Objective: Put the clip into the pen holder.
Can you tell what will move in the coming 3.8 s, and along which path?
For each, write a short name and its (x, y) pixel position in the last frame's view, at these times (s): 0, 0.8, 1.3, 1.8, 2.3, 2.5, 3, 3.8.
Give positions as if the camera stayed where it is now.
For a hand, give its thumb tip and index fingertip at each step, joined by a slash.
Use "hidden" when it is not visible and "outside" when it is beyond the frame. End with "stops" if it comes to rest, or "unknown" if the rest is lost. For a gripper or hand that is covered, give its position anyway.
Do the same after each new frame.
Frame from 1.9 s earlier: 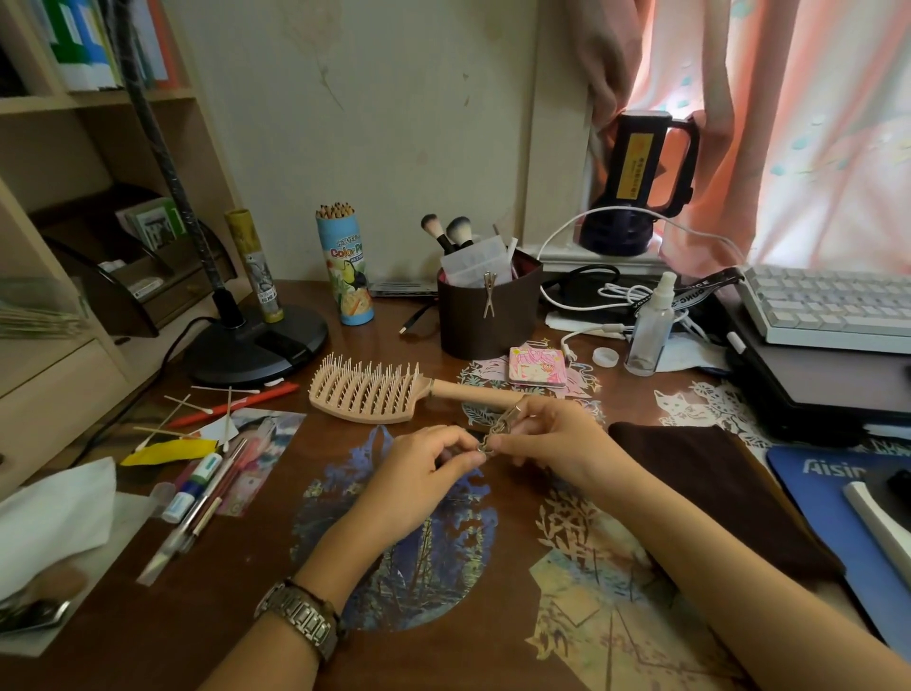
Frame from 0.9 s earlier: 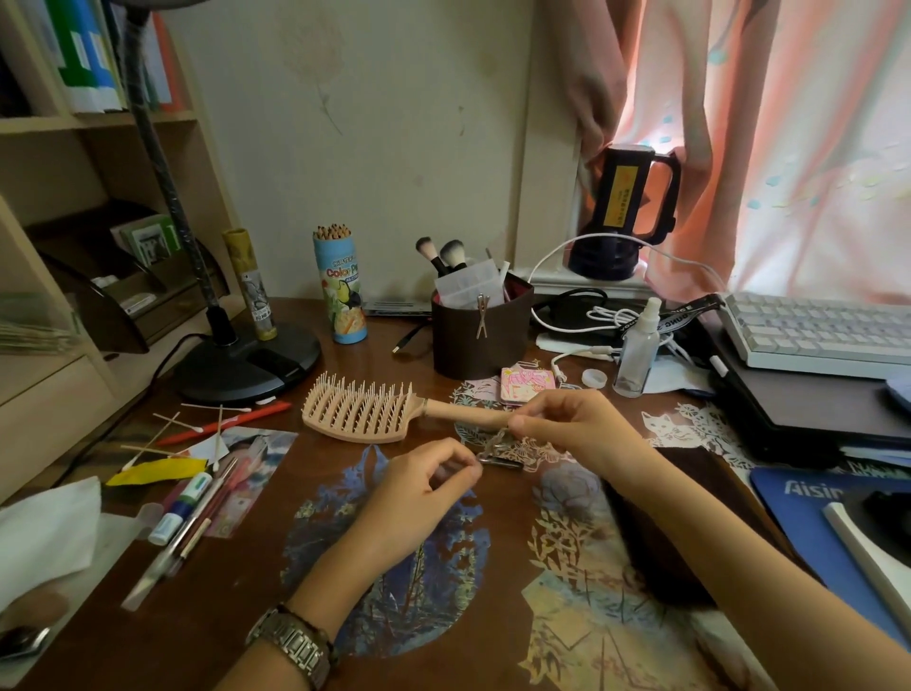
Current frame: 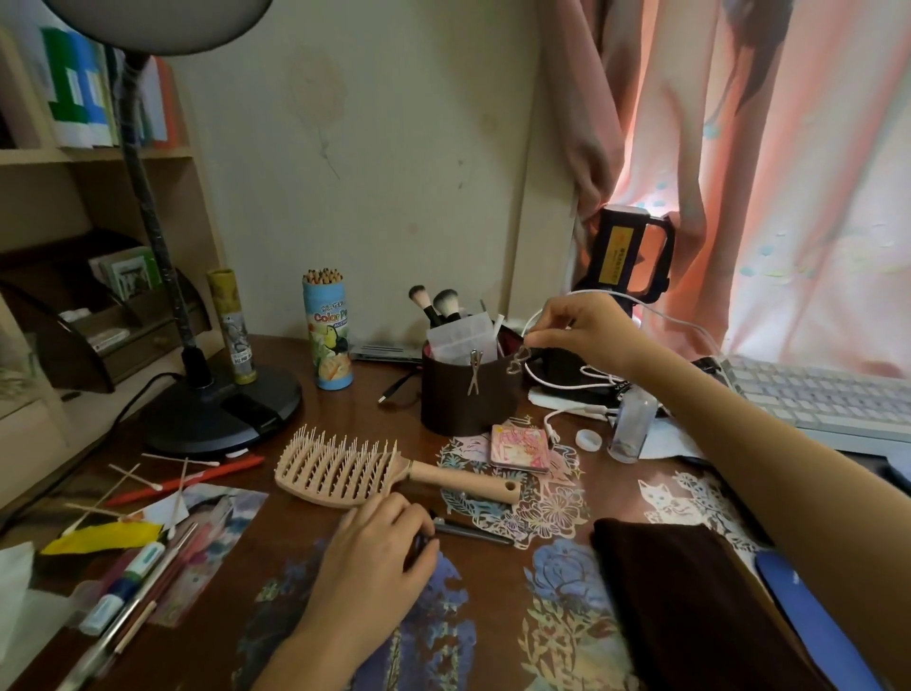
B-shaped metal hair clip: (517, 362) (492, 374) stops
long black hair clip: (471, 533) (471, 533) (471, 533) (471, 533) (471, 533) (452, 526) (477, 528) (484, 553)
left hand: (446, 534)/(444, 530) (441, 538)/(439, 538) (443, 536)/(439, 536) (441, 537)/(437, 536) (437, 537)/(434, 534) (434, 541)/(431, 535) (441, 538)/(441, 548) (491, 561)/(503, 590)
right hand: (526, 338)/(537, 340) (492, 356)/(498, 354) (489, 360)/(493, 357) (503, 358)/(503, 342) (474, 526)/(471, 511) (459, 539)/(456, 521) (486, 535)/(489, 530) (485, 584)/(501, 575)

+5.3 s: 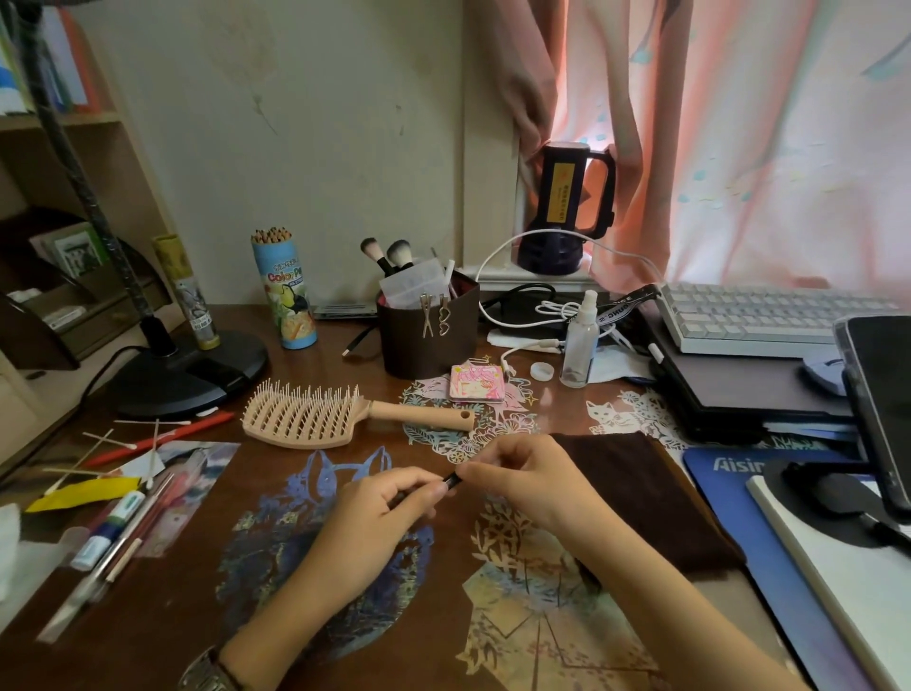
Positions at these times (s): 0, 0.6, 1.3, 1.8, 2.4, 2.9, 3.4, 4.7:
long black hair clip: (450, 482) (440, 461) (436, 317) (407, 285) (411, 295) (411, 307) (410, 309) (410, 318)
left hand: (441, 482)/(458, 489) (407, 453)/(418, 467) (398, 456)/(401, 458) (403, 450)/(399, 454) (403, 450)/(399, 455) (402, 449)/(400, 454) (402, 450)/(402, 451) (386, 454)/(387, 459)
right hand: (454, 464)/(464, 478) (466, 429)/(483, 438) (447, 287)/(454, 286) (408, 256)/(418, 251) (409, 275)/(416, 272) (407, 300)/(412, 295) (402, 308)/(412, 300) (435, 417)/(431, 406)

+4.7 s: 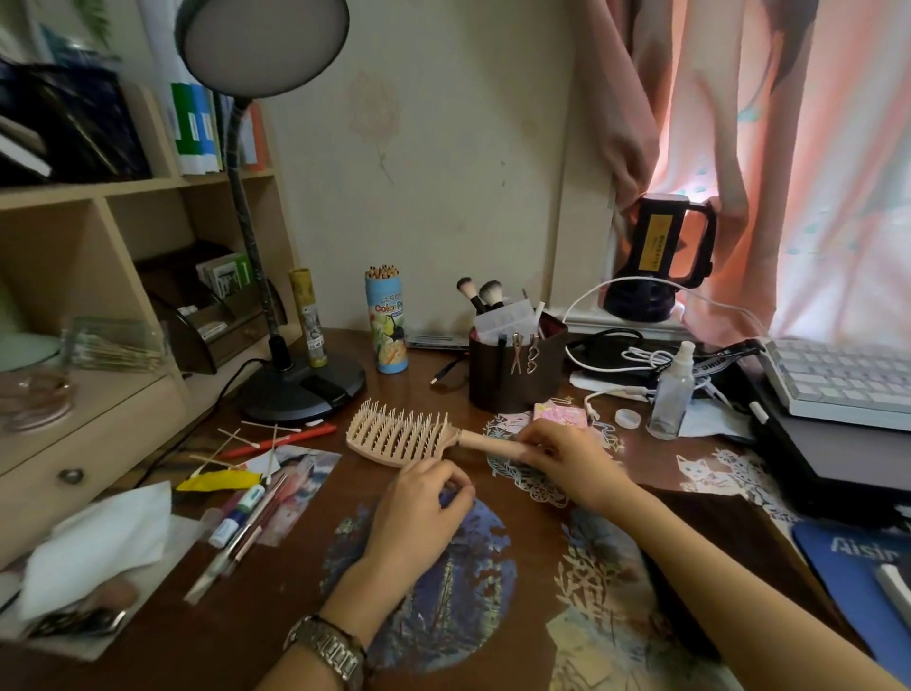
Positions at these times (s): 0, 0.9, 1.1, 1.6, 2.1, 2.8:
beige vented hairbrush: (434, 437) (451, 446) (449, 446) (442, 444) (413, 413) (386, 402)
left hand: (473, 482)/(473, 486) (447, 474)/(448, 467) (445, 478)/(445, 471) (416, 483)/(416, 477) (379, 508)/(381, 498) (370, 507)/(365, 495)
right hand: (519, 452)/(515, 440) (487, 501)/(482, 473) (476, 495)/(477, 471) (453, 483)/(457, 456) (403, 450)/(423, 428) (367, 430)/(390, 414)

